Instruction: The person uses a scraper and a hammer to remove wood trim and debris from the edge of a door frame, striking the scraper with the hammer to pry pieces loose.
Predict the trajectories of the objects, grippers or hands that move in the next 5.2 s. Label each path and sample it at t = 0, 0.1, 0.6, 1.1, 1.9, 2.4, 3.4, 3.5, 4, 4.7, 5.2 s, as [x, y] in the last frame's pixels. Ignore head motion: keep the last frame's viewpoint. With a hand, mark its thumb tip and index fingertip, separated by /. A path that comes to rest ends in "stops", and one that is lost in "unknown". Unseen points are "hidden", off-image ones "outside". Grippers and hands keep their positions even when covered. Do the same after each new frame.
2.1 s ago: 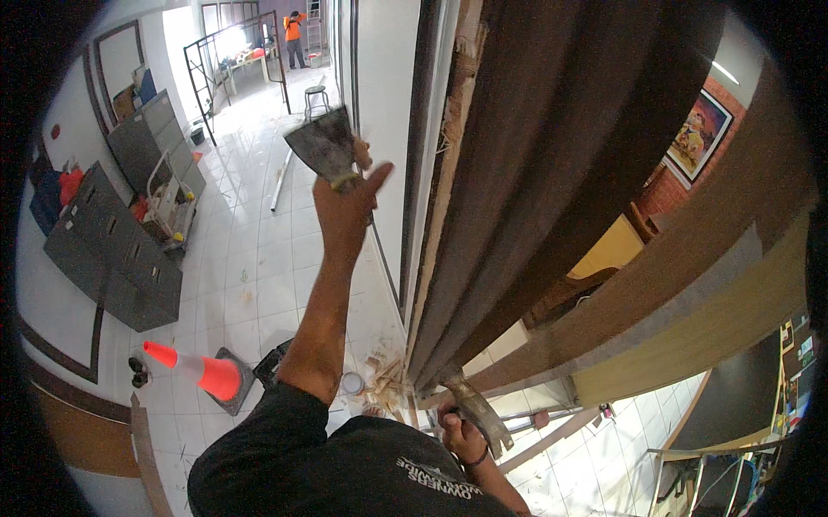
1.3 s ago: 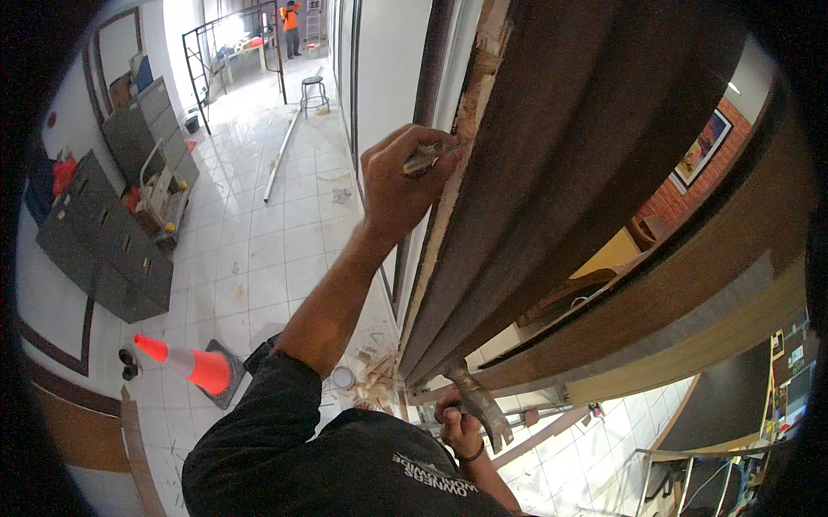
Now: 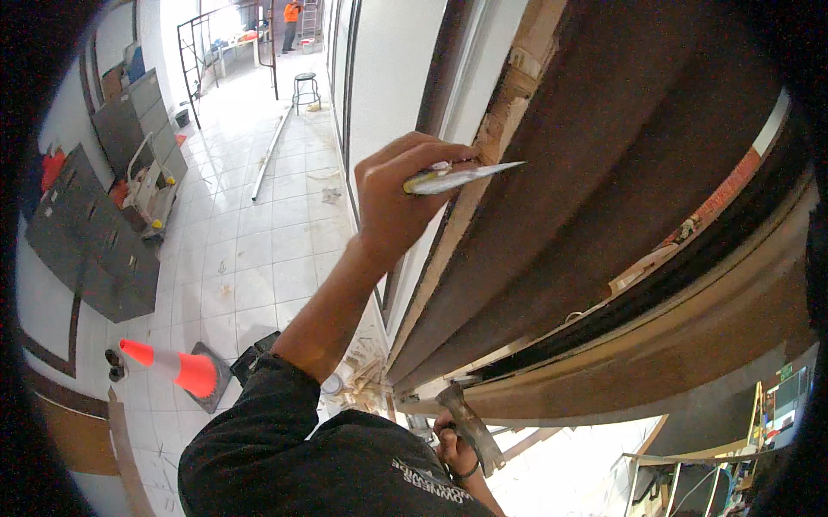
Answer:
metal scraper with black and yellow handle: [455, 178] [459, 190] [267, 171] [369, 368] [368, 383] [379, 360] [421, 325] [426, 320] [434, 327] [432, 330] [421, 352]
claw hammer: [466, 428] [465, 430] [467, 419] [470, 419] [462, 440] [469, 457] [462, 449] stops
left hand: [468, 168]/[469, 153] [466, 174]/[467, 162] [298, 142]/[304, 146] [366, 353]/[384, 367] [370, 385]/[378, 387] [378, 376]/[389, 365] [417, 337]/[430, 335] [422, 331]/[437, 332] [442, 342]/[447, 341] [427, 337]/[438, 340] [418, 357]/[427, 367]
right hand: [445, 429]/[438, 431] [437, 435]/[437, 433] [448, 419]/[442, 423] [447, 414]/[443, 417] [433, 456]/[441, 436] [444, 472]/[444, 454] [444, 458]/[440, 453] [445, 458]/[440, 452] [440, 450]/[436, 448] [432, 454]/[431, 455] [433, 453]/[434, 454]

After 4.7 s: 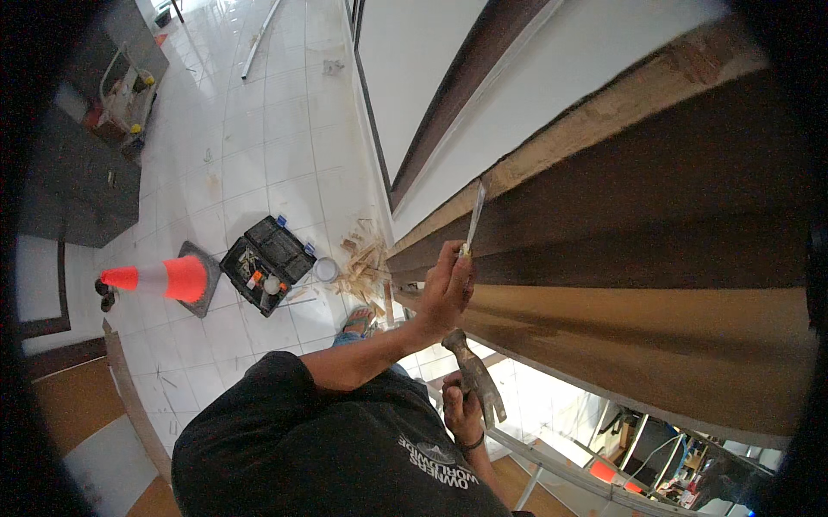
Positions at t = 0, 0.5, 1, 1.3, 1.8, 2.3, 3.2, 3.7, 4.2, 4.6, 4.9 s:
metal scraper with black and yellow handle: [467, 246] [441, 259] [426, 268] [428, 256] [424, 270] [427, 261] [461, 240] [450, 241] [454, 244] [396, 275] [474, 228]
claw hammer: [471, 380] [476, 381] [495, 383] [500, 381] [498, 380] [493, 383] [486, 380] [486, 382] [483, 381] [483, 379] [479, 372]
left hand: [462, 255]/[471, 258] [438, 266]/[446, 277] [430, 275]/[427, 273] [429, 263]/[427, 263] [422, 271]/[438, 285] [423, 263]/[439, 282] [466, 254]/[460, 247] [443, 249]/[460, 269] [446, 248]/[465, 269] [394, 272]/[415, 277] [452, 242]/[496, 237]
right hand: [450, 386]/[447, 383] [452, 386]/[451, 383] [471, 392]/[468, 386] [477, 393]/[477, 386] [476, 393]/[481, 386] [469, 399]/[481, 388] [465, 399]/[471, 387] [470, 399]/[473, 391] [466, 399]/[474, 389] [467, 395]/[472, 385] [466, 391]/[468, 379]

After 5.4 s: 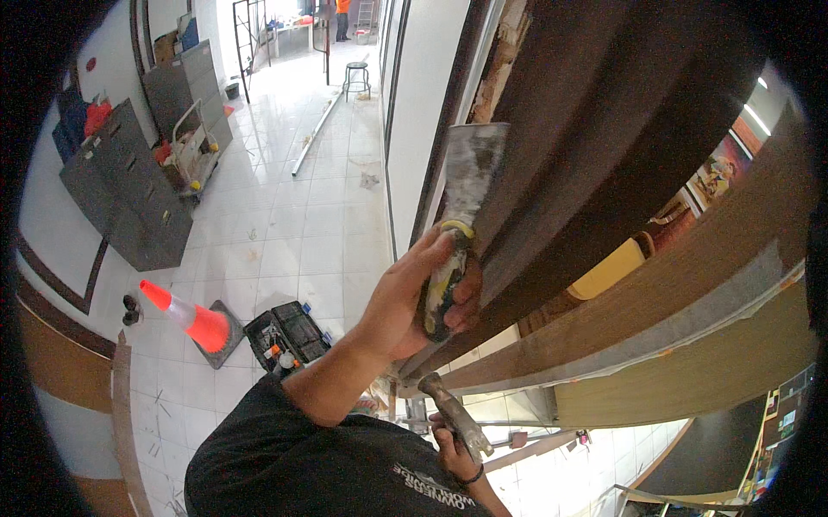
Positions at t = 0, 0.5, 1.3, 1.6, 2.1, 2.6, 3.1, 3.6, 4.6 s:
metal scraper with black and yellow handle: [457, 231] [490, 234] [506, 229] [508, 228] [507, 229] [515, 229] [510, 227] [518, 224] [509, 217]
claw hammer: [452, 417] [459, 427] [474, 421] [478, 423] [498, 439] [507, 429] [513, 452] [505, 428] [493, 419]
left hand: [442, 240]/[473, 249] [461, 232]/[508, 239] [482, 220]/[525, 232] [487, 218]/[528, 230] [486, 220]/[529, 233] [490, 216]/[533, 231] [482, 214]/[524, 228] [492, 214]/[534, 229] [485, 202]/[524, 218]
right hand: [434, 429]/[432, 417] [432, 425]/[435, 415] [446, 421]/[437, 408] [447, 419]/[440, 403] [470, 422]/[467, 407] [459, 429]/[471, 404] [467, 431]/[480, 407] [462, 417]/[473, 406] [442, 400]/[452, 398]

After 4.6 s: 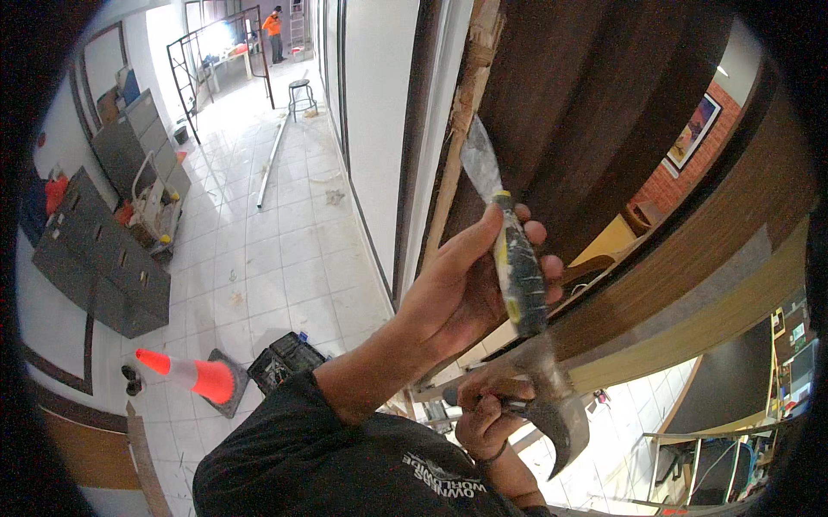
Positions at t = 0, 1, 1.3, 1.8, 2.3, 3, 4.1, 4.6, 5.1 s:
metal scraper with black and yellow handle: [507, 217] [512, 216] [512, 214] [501, 211] [464, 213] [505, 208] [407, 181] [503, 198] [393, 159]
claw hammer: [525, 407] [549, 427] [535, 448] [532, 387] [532, 391] [531, 415] [533, 390] [533, 375] [492, 377]
left hand: [482, 208]/[521, 214] [492, 205]/[527, 212] [491, 204]/[527, 207] [485, 202]/[521, 204] [437, 197]/[476, 205] [479, 193]/[520, 193] [391, 170]/[415, 175] [473, 179]/[509, 184] [370, 146]/[384, 140]
right hand: [474, 402]/[481, 397] [501, 403]/[492, 398] [498, 409]/[495, 403] [496, 388]/[480, 383] [500, 398]/[494, 377] [498, 402]/[489, 386] [505, 399]/[495, 375] [492, 390]/[482, 370] [454, 385]/[450, 369]

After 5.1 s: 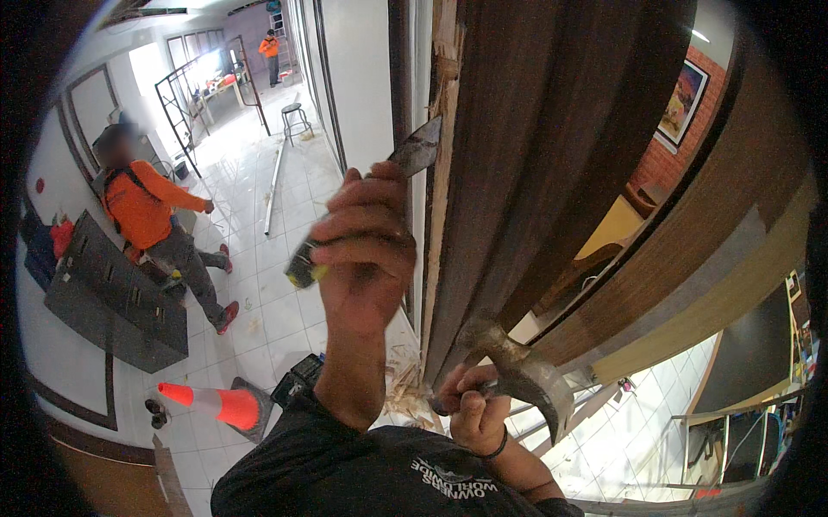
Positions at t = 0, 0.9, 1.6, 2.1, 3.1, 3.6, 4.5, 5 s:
metal scraper with black and yellow handle: [375, 187] [465, 219] [491, 201] [263, 191] [389, 291] [443, 227] [523, 147] [525, 145]
claw hammer: [502, 385] [522, 395] [543, 395] [544, 395] [505, 387] [535, 396] [573, 415] [574, 416]
left hand: [352, 177]/[363, 172] [445, 192]/[471, 181] [469, 171]/[492, 178] [213, 162]/[245, 159] [377, 294]/[397, 273] [410, 229]/[457, 208] [492, 128]/[547, 130] [495, 125]/[546, 131]
right hand: [464, 397]/[461, 381] [496, 408]/[488, 389] [523, 403]/[507, 391] [522, 412]/[509, 396] [479, 404]/[471, 395] [504, 405]/[490, 387] [546, 426]/[536, 394] [543, 424]/[535, 393]

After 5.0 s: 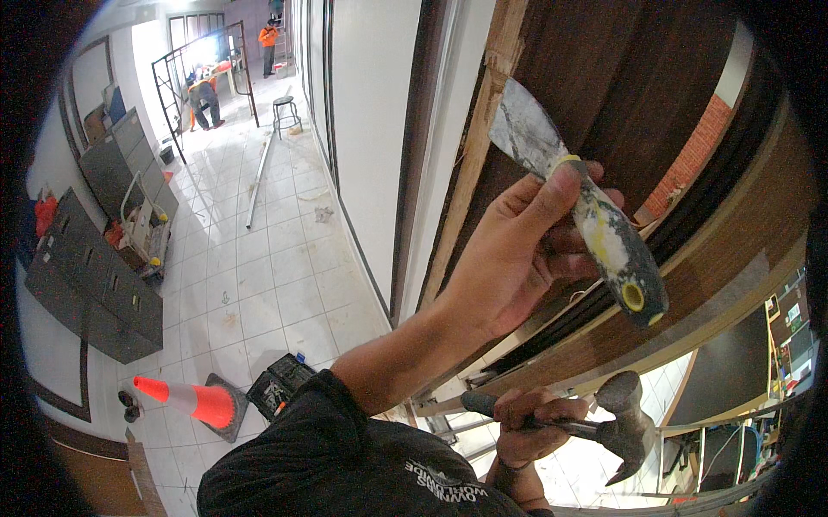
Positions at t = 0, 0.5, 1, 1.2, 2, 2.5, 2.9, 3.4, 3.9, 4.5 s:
metal scraper with black and yellow handle: [574, 189] [581, 193] [581, 189] [582, 189] [592, 181] [593, 180] [583, 183] [584, 181] [590, 188] [567, 188]
claw hammer: [582, 429] [578, 430] [582, 424] [584, 422] [627, 418] [618, 399] [606, 403] [617, 420] [629, 416] [596, 397]
left hand: [555, 169]/[591, 176] [557, 173]/[591, 179] [560, 171]/[593, 174] [560, 171]/[593, 174] [557, 155]/[596, 163] [557, 154]/[595, 163] [559, 163]/[588, 172] [554, 160]/[585, 165] [561, 165]/[592, 167] [539, 170]/[566, 143]
right hand: [557, 437]/[545, 409] [557, 441]/[543, 410] [556, 436]/[544, 409] [562, 435]/[550, 406] [587, 412]/[590, 392] [555, 402]/[569, 388] [576, 406]/[563, 376] [598, 433]/[584, 392] [570, 435]/[575, 394] [569, 404]/[558, 378]

